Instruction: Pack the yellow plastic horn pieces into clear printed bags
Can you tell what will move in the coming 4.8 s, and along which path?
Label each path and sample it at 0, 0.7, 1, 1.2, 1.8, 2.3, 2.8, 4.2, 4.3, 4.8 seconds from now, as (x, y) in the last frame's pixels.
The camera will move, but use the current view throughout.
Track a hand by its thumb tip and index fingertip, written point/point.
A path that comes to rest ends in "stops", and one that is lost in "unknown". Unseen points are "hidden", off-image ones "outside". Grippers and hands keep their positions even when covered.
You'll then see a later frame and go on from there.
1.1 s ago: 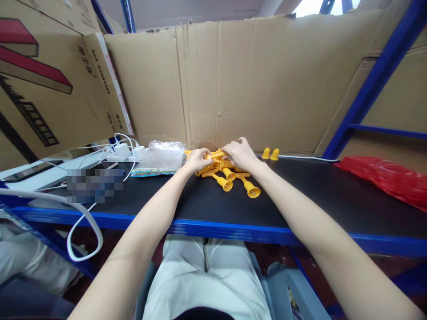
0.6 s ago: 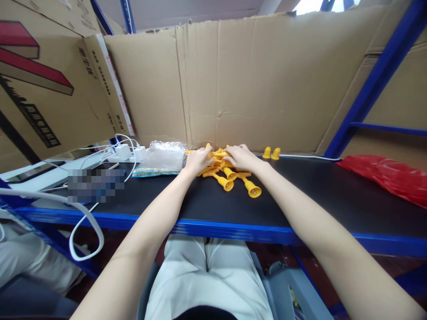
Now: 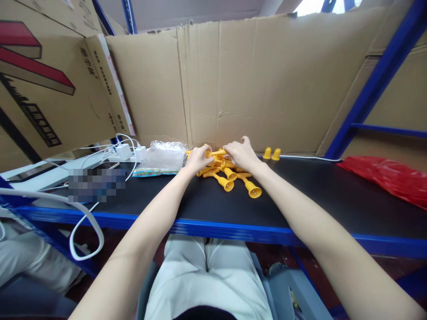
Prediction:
small yellow plastic horn cap: hidden hidden hidden hidden hidden hidden hidden (230, 147) (236, 146) (282, 153)
right hand: (226, 153)/(225, 153) (226, 157)/(225, 155) (227, 155)/(225, 155) (230, 152)/(225, 152) (227, 156)/(224, 154) (225, 156)/(222, 153) (225, 157)/(223, 154) (234, 150)/(229, 148) (240, 147)/(234, 145) (277, 154)/(282, 151)

